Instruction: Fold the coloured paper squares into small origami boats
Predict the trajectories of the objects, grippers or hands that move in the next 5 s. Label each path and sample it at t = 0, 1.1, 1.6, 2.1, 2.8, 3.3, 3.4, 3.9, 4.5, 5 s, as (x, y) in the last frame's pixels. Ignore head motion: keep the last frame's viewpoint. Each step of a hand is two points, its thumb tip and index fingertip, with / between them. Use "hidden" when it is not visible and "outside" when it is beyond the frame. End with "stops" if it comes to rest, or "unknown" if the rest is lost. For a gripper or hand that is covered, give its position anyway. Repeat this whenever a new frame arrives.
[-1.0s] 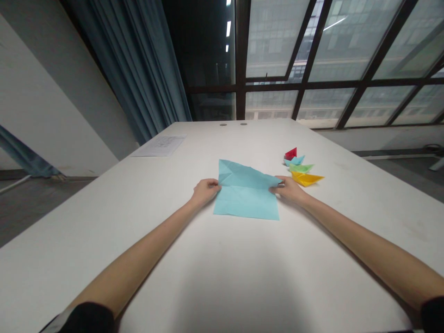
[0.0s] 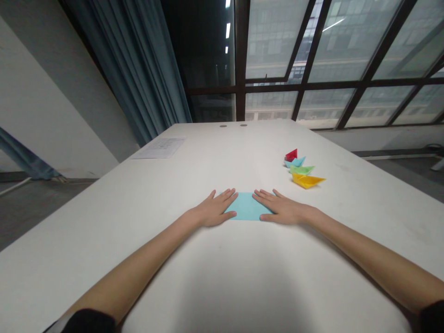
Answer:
light blue paper square: (248, 206) (248, 204) (250, 194) (252, 193) (252, 209) (253, 213) (252, 214) (251, 217) (253, 209) (252, 211)
left hand: (236, 214)/(239, 195) (227, 182)/(224, 187) (228, 193)/(223, 193) (220, 192)/(221, 188) (244, 210)/(243, 192) (242, 219)/(236, 194) (242, 220)/(237, 195) (237, 204)/(236, 193) (233, 218)/(226, 194) (224, 210)/(230, 191)
right hand: (262, 220)/(253, 195) (265, 198)/(263, 193) (272, 185)/(271, 187) (278, 190)/(273, 188) (260, 211)/(251, 195) (269, 226)/(258, 207) (268, 223)/(260, 212) (265, 219)/(268, 219) (277, 194)/(280, 182) (278, 205)/(276, 190)

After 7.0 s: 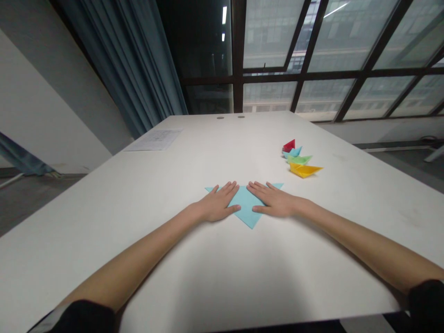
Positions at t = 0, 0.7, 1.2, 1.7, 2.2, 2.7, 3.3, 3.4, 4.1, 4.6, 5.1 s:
light blue paper square: (247, 203) (249, 204) (256, 188) (247, 185) (247, 188) (250, 192) (256, 224) (254, 212) (255, 185) (246, 184) (249, 188)
left hand: (240, 207)/(238, 186) (232, 190)/(234, 186) (229, 181)/(216, 166) (222, 178)/(223, 173) (225, 180)/(224, 171) (229, 185)/(231, 176) (233, 192)/(238, 175) (229, 181)/(235, 171) (234, 191)/(237, 178) (225, 179)/(225, 169) (234, 179)/(232, 179)
right hand: (253, 211)/(247, 187) (264, 193)/(262, 196) (276, 168)/(276, 171) (274, 174)/(277, 162) (271, 178)/(269, 171) (277, 166)/(275, 170) (271, 185)/(266, 174) (273, 180)/(271, 170) (274, 171)/(274, 166) (271, 176)/(269, 168) (270, 170)/(268, 172)

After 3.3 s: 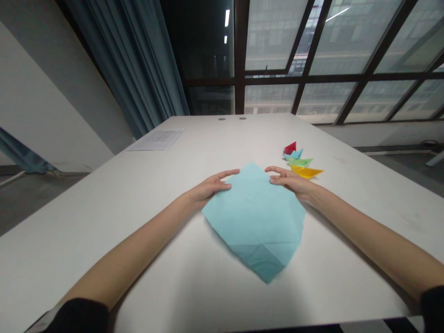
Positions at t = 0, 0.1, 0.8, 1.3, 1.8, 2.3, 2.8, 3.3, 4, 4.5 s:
light blue paper square: (255, 218) (254, 207) (255, 182) (247, 181) (249, 184) (252, 197) (251, 195) (246, 190) (245, 181) (249, 177)
left hand: (233, 187)/(239, 172) (230, 177)/(236, 168) (234, 187)/(238, 175) (226, 176)/(226, 166) (235, 175)/(233, 175) (244, 181)/(243, 174) (243, 179)/(246, 176) (234, 174)/(234, 176) (231, 173)/(234, 172) (235, 181)/(239, 178)
right hand: (270, 182)/(265, 172) (272, 177)/(270, 168) (273, 169)/(273, 165) (271, 173)/(269, 166) (269, 168)/(268, 169) (260, 173)/(258, 167) (254, 181)/(254, 175) (254, 193)/(249, 183) (255, 186)/(257, 174) (257, 181)/(257, 172)

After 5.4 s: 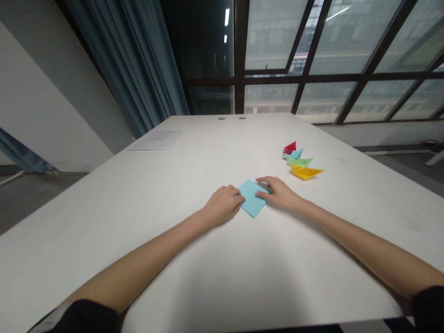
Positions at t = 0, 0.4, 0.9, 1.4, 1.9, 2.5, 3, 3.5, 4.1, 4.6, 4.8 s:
light blue paper square: (253, 198) (250, 193) (249, 193) (248, 192) (248, 191) (246, 190) (249, 189) (250, 174) (247, 193) stops
left hand: (241, 203)/(245, 203) (233, 194)/(235, 190) (231, 197)/(237, 196) (235, 194)/(234, 187) (233, 198)/(240, 198) (234, 191)/(231, 193) (241, 191)/(233, 193) (242, 184)/(235, 179) (233, 194)/(238, 182) (232, 194)/(236, 194) (233, 193)/(234, 187)
right hand: (257, 193)/(255, 181) (260, 192)/(259, 184) (270, 191)/(260, 195) (258, 198)/(254, 194) (258, 198)/(248, 195) (252, 207)/(248, 203) (254, 205)/(252, 202) (264, 175)/(263, 176) (260, 192)/(259, 190) (262, 195)/(256, 197) (257, 199)/(254, 194)

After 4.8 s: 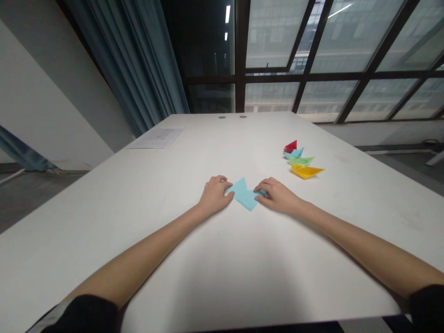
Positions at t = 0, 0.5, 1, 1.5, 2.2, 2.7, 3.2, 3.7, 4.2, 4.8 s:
light blue paper square: (246, 195) (249, 198) (247, 196) (247, 191) (248, 187) (243, 180) (244, 181) (247, 188) stops
left hand: (233, 192)/(233, 186) (232, 197)/(241, 198) (240, 195)/(241, 191) (245, 196)/(243, 190) (250, 184)/(242, 180) (244, 189)/(238, 177) (244, 192)/(236, 180) (246, 191)/(239, 181) stops
right hand: (256, 198)/(254, 193) (257, 197)/(249, 190) (257, 208)/(249, 208) (254, 203)/(248, 202) (249, 194)/(248, 186) (251, 194)/(246, 189) (251, 195)/(248, 192) (255, 191)/(251, 187) (257, 191)/(251, 188) (259, 189)/(255, 190)

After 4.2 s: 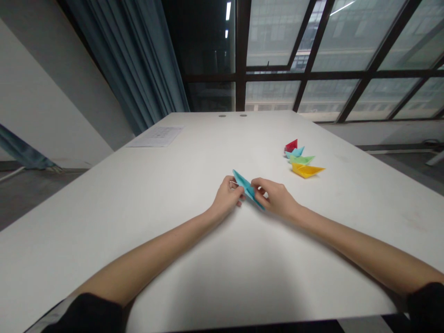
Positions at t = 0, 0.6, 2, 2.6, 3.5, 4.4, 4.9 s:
light blue paper square: (248, 190) (248, 193) (252, 192) (248, 196) (253, 202) (255, 200) (250, 188)
left hand: (244, 189)/(240, 182) (243, 192)/(239, 184) (245, 188)/(248, 180) (241, 196)/(247, 191) (244, 196)/(248, 191) (238, 203)/(249, 195) (234, 185)/(238, 183)
right hand: (257, 192)/(251, 189) (260, 191)/(255, 191) (257, 186)/(252, 180) (256, 196)/(247, 191) (259, 193)/(252, 189) (260, 192)/(254, 192) (267, 191)/(256, 183)

